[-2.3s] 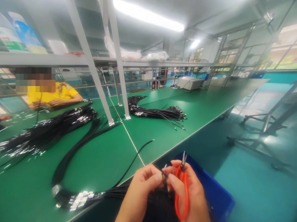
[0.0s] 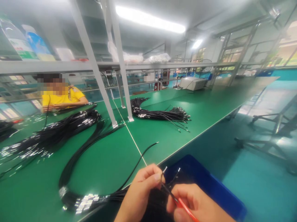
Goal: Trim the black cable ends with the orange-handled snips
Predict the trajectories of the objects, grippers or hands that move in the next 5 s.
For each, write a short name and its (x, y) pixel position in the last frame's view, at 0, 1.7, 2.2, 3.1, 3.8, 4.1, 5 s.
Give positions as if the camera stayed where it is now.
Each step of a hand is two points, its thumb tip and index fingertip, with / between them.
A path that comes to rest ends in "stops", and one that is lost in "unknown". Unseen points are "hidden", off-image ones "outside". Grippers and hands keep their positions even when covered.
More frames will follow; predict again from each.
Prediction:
orange-handled snips: (182, 204) (243, 190) (204, 195) (190, 197) (193, 192) (192, 188) (180, 192)
black cable: hidden hidden (175, 181) (172, 186) (174, 183) (170, 182) (167, 180)
right hand: (172, 209)/(171, 210) (221, 168)/(221, 162) (185, 178)/(189, 170) (175, 180)/(178, 176) (179, 179)/(181, 174) (176, 176)/(178, 171) (169, 172)/(170, 171)

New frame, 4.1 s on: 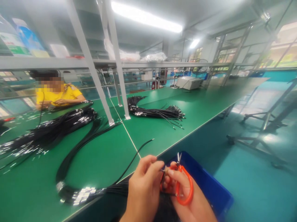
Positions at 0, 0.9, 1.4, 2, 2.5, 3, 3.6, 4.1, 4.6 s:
orange-handled snips: (183, 179) (172, 183) (164, 190) (166, 190) (167, 189) (173, 192) (174, 192) (174, 190) hidden
black cable: (163, 174) (160, 173) (153, 165) (156, 168) (157, 168) (157, 169) (158, 169) (160, 169) (162, 168)
left hand: (158, 169)/(161, 164) (163, 174)/(158, 179) (154, 165)/(151, 171) (158, 169)/(155, 171) (158, 169)/(156, 172) (157, 169)/(157, 173) (158, 169)/(159, 174) (159, 170)/(160, 174) (161, 169)/(163, 169)
right hand: (169, 168)/(171, 164) (162, 166)/(164, 165) (161, 185)/(158, 177) (148, 182)/(158, 183) (151, 181)/(159, 184) (160, 197)/(167, 192) (157, 187)/(165, 190) (156, 183)/(163, 188) unknown

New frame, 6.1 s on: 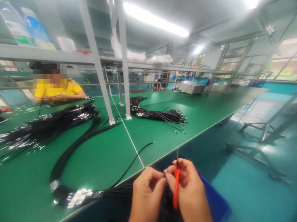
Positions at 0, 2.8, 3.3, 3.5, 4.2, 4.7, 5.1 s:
orange-handled snips: (177, 182) hidden hidden hidden (251, 196) (191, 190) (186, 188)
black cable: (136, 158) (136, 158) (136, 158) (136, 158) (149, 147) (161, 174) (166, 180)
left hand: (163, 178)/(165, 184) (161, 174)/(165, 178) (162, 176)/(165, 180) (164, 176)/(168, 179) (152, 145)/(150, 141) (164, 177)/(160, 183) (168, 183)/(162, 191)

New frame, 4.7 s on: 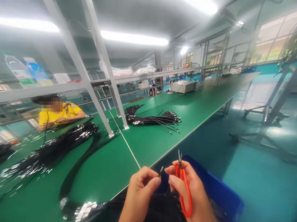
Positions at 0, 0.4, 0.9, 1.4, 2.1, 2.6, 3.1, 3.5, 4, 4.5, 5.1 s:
orange-handled snips: (183, 184) (178, 183) (178, 181) (174, 183) (176, 182) (177, 185) (177, 180) (175, 183) (173, 187) (169, 189) (173, 184)
left hand: (160, 177)/(158, 184) (164, 182)/(160, 190) (163, 181)/(158, 186) (156, 170)/(159, 178) (159, 173)/(162, 172) (157, 173)/(157, 176) (162, 177)/(162, 180) (160, 176)/(157, 179) stops
right hand: (168, 174)/(173, 164) (163, 169)/(170, 162) (165, 171)/(167, 170) (161, 171)/(163, 168) (164, 170)/(167, 166) (163, 170)/(169, 167) (164, 167)/(168, 163) (164, 170)/(170, 164) (165, 170)/(165, 167) (164, 171)/(165, 170) (161, 166)/(164, 164)

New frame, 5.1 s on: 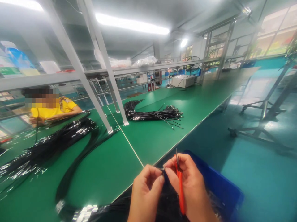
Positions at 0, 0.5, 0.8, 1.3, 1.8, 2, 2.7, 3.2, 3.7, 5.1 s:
orange-handled snips: (181, 184) (179, 194) (175, 193) (170, 191) (176, 195) (177, 194) (186, 179) (177, 179) (180, 178) (185, 192)
black cable: (162, 171) (156, 168) (157, 169) (160, 169) (160, 170) (162, 171) (166, 170) (165, 172) (167, 173) (158, 174)
left hand: (164, 176)/(162, 180) (158, 170)/(156, 172) (158, 171)/(156, 173) (160, 172)/(159, 174) (162, 170)/(163, 172) (162, 173)/(163, 174) (166, 173)/(166, 175) (167, 175)/(163, 180) (167, 176)/(168, 181) (158, 174)/(159, 180)
right hand: (166, 165)/(170, 162) (164, 191)/(169, 179) unknown

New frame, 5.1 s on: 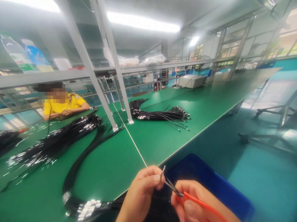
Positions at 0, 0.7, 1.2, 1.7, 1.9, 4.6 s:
orange-handled snips: (190, 199) (185, 204) (188, 186) (183, 187) (186, 183) (196, 197)
black cable: (161, 176) (164, 176) (172, 187) (169, 185) (167, 183) (175, 178)
left hand: (162, 176)/(163, 183) (166, 178)/(166, 180) (173, 185)/(173, 194) (170, 186)/(170, 193) (169, 181)/(169, 192) (171, 179)/(174, 187)
right hand: (184, 203)/(173, 200) (171, 212)/(176, 200) (170, 177)/(175, 167) (170, 183)/(169, 170) (173, 174)/(174, 165) (192, 205)/(184, 204)

